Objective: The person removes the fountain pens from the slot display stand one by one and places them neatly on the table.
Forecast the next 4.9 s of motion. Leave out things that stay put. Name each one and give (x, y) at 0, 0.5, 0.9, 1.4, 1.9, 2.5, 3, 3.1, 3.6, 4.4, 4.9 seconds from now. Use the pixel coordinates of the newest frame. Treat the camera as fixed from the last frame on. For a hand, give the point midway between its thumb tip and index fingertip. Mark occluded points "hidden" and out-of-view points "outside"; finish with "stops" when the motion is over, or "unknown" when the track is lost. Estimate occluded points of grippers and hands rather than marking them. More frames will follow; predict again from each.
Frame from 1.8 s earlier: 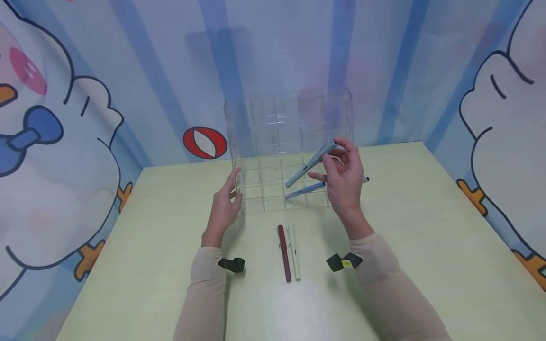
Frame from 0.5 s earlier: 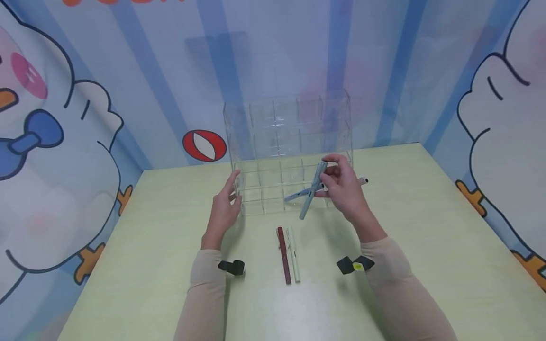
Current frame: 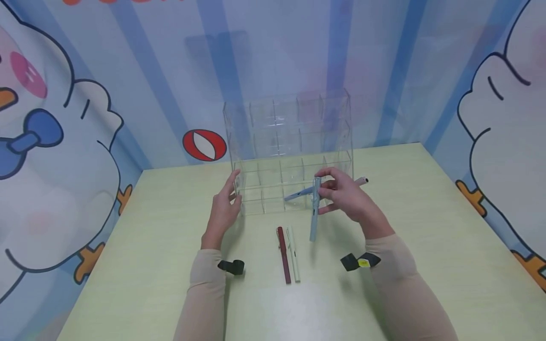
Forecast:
grey-teal fountain pen: (315, 209) (312, 221) (313, 237) (311, 247) (307, 251) (306, 254) stops
right hand: (313, 183) (308, 193) (302, 207) (301, 218) (301, 223) (300, 228) (300, 228) (299, 229) (298, 228) (299, 227) (304, 220)

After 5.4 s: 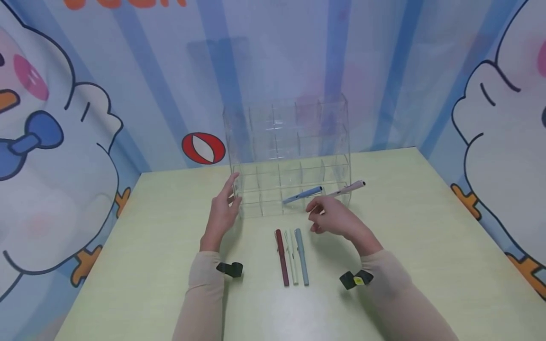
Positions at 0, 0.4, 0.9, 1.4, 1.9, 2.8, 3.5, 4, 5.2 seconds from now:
pale pink fountain pen: (346, 190) (346, 190) (346, 190) (346, 190) (346, 190) (345, 190) (349, 184) (354, 179) (356, 175)
right hand: (305, 211) (317, 199) (333, 184) (342, 179) (349, 177) (349, 180) (353, 173) (358, 168) (361, 162)

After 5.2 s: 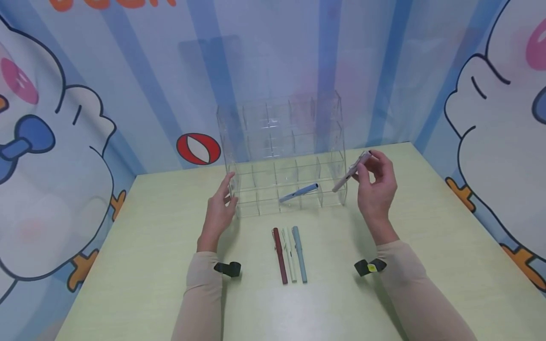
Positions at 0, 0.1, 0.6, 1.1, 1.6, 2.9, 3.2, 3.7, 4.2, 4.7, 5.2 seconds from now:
pale pink fountain pen: (352, 171) (352, 171) (349, 173) (346, 176) (344, 184) (337, 216) (336, 221) (328, 229) (321, 234) (316, 240) (311, 248)
right hand: (356, 158) (356, 158) (354, 160) (351, 160) (346, 165) (330, 194) (328, 199) (320, 206) (312, 209) (307, 214) (302, 222)

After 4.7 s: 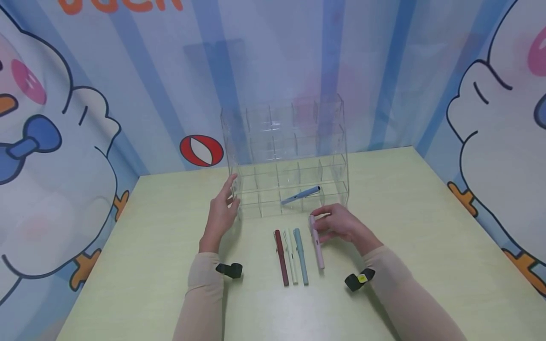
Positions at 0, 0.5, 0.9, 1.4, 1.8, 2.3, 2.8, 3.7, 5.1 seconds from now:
pale pink fountain pen: (317, 242) (313, 250) (312, 253) stops
right hand: (309, 216) (304, 224) (303, 226) (304, 226) (304, 228) (305, 228) (304, 227) (305, 219) (317, 187)

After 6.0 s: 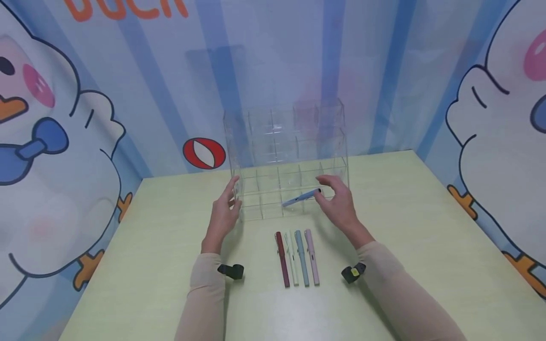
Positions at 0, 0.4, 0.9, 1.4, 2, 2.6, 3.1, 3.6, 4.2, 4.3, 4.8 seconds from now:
blue fountain pen: (302, 197) (302, 197) (303, 196) (302, 196) (303, 197) (303, 196) (306, 192) (312, 185) (319, 178) (321, 177) (328, 180)
right hand: (312, 184) (309, 184) (308, 186) (308, 187) (308, 188) (308, 186) (310, 183) (317, 176) (326, 169) (328, 168) (332, 166)

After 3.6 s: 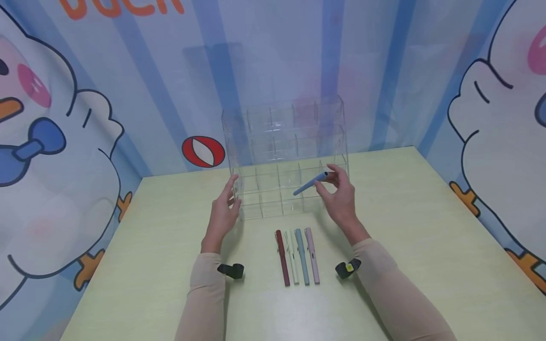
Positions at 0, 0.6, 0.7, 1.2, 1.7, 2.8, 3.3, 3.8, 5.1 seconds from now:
blue fountain pen: (311, 183) (319, 176) (320, 175) (328, 179) (335, 182) (350, 219) (350, 231) (342, 241) (327, 255)
right hand: (317, 174) (326, 167) (328, 166) (331, 164) (333, 162) (341, 193) (339, 206) (333, 217) (319, 230)

